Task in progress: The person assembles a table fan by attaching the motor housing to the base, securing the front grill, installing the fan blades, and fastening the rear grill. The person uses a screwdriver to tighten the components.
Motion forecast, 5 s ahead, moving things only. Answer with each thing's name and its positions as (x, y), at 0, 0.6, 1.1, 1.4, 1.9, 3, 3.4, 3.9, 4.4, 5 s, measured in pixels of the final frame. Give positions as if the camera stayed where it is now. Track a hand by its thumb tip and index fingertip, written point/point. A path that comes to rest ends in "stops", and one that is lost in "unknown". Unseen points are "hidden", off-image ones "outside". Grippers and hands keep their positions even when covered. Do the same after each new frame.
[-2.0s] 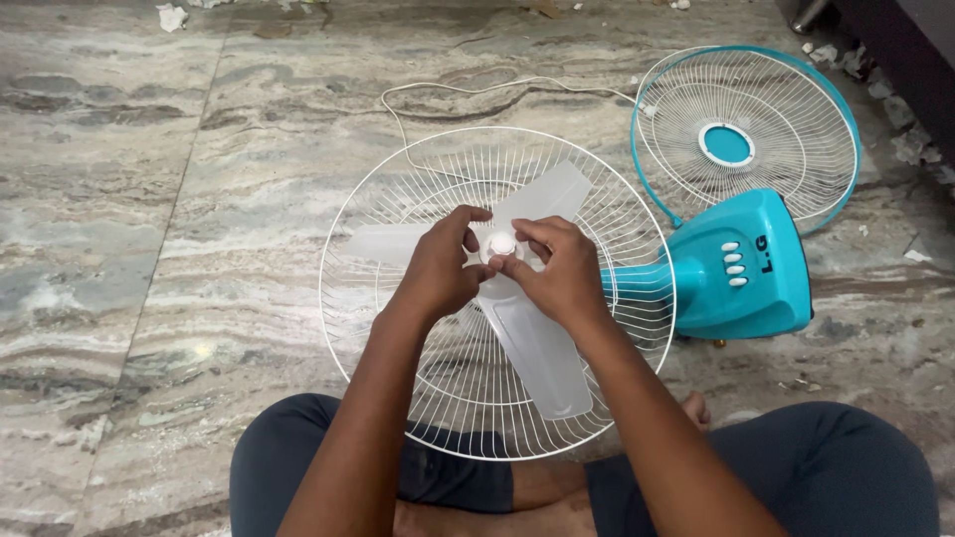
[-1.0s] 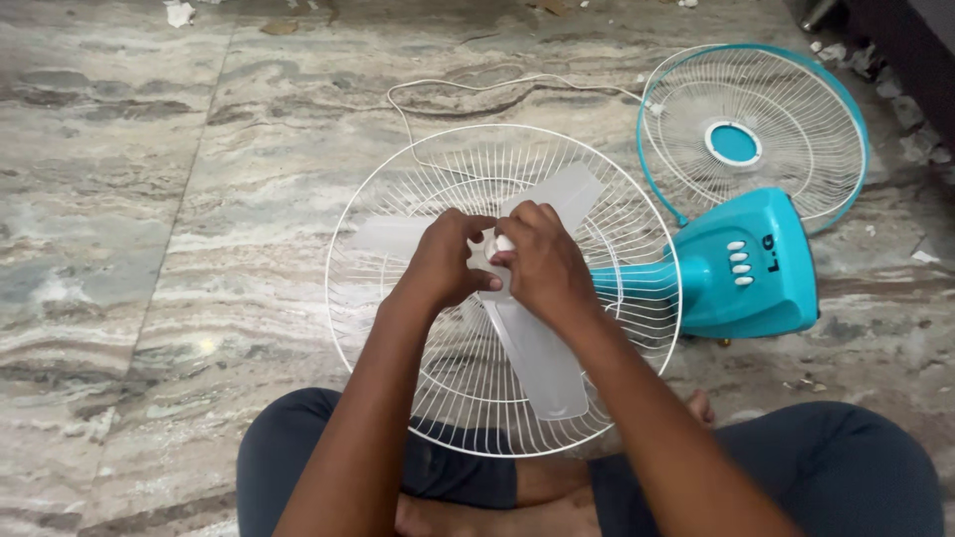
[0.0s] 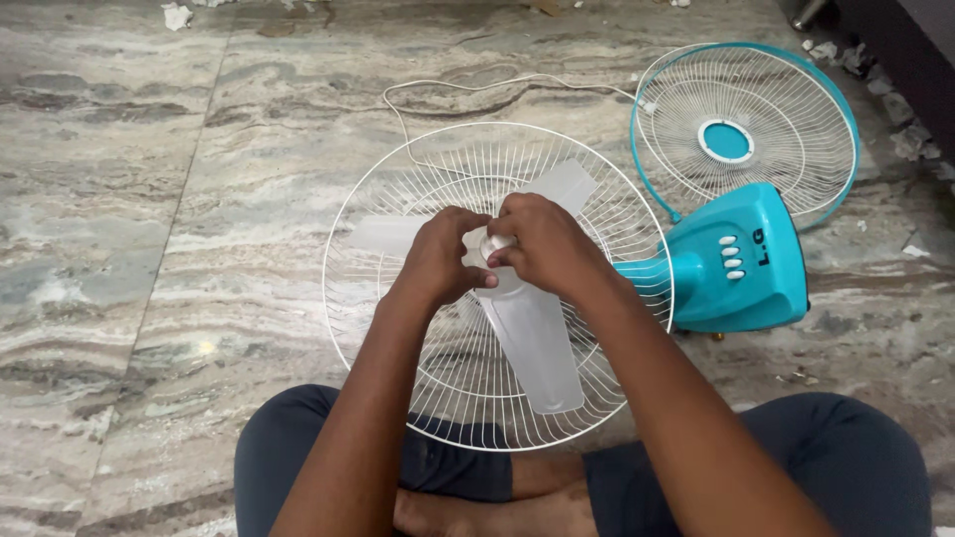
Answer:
translucent three-blade propeller: (503, 274) (493, 268) (497, 265) (492, 263) (498, 266) (493, 262) (491, 264) (491, 266) (493, 265) (506, 251)
left hand: (495, 286)/(488, 220) (494, 280)/(490, 216) (494, 282)/(487, 216) (495, 281)/(490, 217) (495, 281)/(489, 217) (492, 283)/(489, 217) (494, 282)/(490, 217) (492, 281)/(491, 217) (492, 279)/(490, 218) (514, 263)/(499, 219)
right hand: (495, 258)/(496, 241) (486, 249)/(505, 241) (478, 256)/(509, 240) (482, 247)/(509, 244) (483, 251)/(497, 230) (480, 248)/(497, 234) (490, 250)/(500, 224) (489, 251)/(498, 238) (490, 252)/(491, 227) (525, 257)/(531, 229)

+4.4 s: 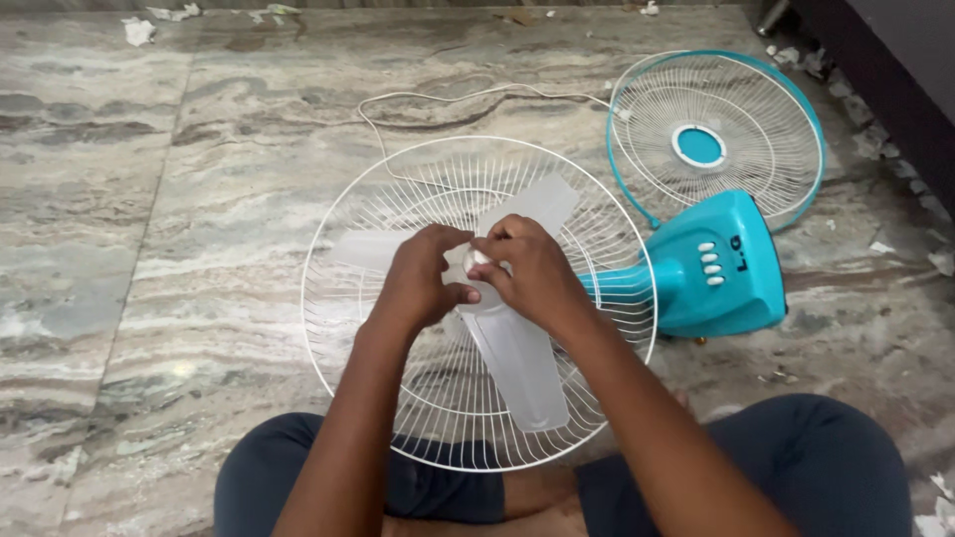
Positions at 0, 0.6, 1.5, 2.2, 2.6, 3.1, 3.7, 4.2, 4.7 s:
white blade lock cap: (476, 258) (498, 255) stops
translucent three-blade propeller: (477, 285) (490, 272) (492, 275) (499, 277) (502, 267) stops
left hand: (477, 300)/(473, 238) (498, 285)/(481, 241) (414, 248)/(406, 216) (500, 284)/(494, 245) (506, 285)/(497, 237) (571, 251)/(566, 214) (622, 225)/(614, 193) (609, 221)/(601, 188) (599, 216)/(589, 182)
right hand: (473, 274)/(474, 248) (510, 279)/(515, 249) (563, 283)/(573, 249) (519, 307)/(531, 275) (523, 303)/(539, 262) (558, 293)/(578, 233) (708, 211)/(705, 195) (739, 225)/(735, 223) (722, 239)/(697, 256)

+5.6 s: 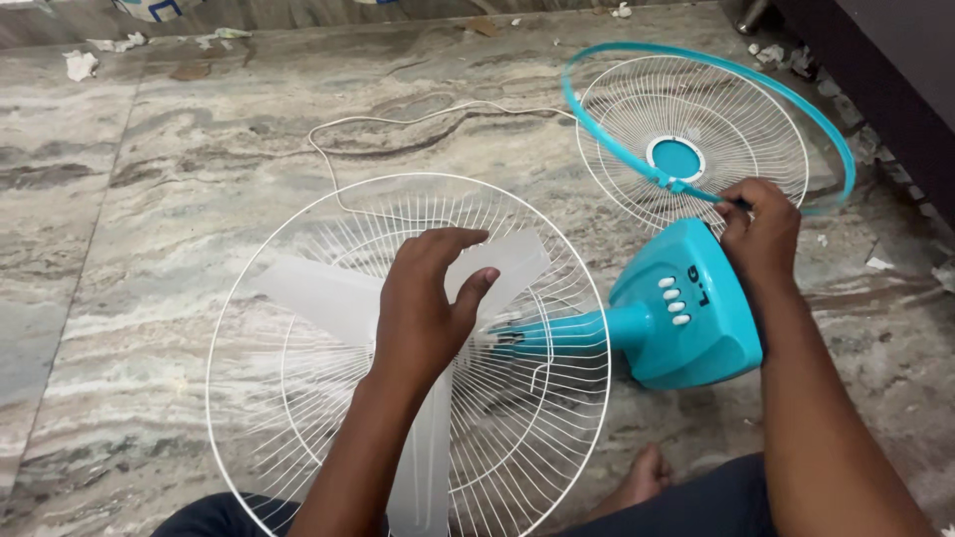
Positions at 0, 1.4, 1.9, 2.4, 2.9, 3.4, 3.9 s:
teal table fan with rear grill: (567, 333) (567, 333) (567, 333) (572, 338) (568, 305) (582, 265) (581, 264)
teal plastic grill ring: (709, 128) (414, 346) (425, 337) (425, 357) (438, 302) (464, 254) (464, 260)
left hand: (494, 275)/(481, 236) (196, 389)/(177, 357) (207, 405)/(193, 369) (227, 419)/(209, 381) (249, 357)/(232, 323) (293, 289)/(276, 264) (296, 295)/(279, 272)
right hand: (728, 205)/(728, 200) (545, 359)/(560, 332) (603, 306)/(606, 278) (598, 321)/(595, 286) (599, 277)/(610, 239) (627, 234)/(623, 196) (622, 239)/(629, 210)

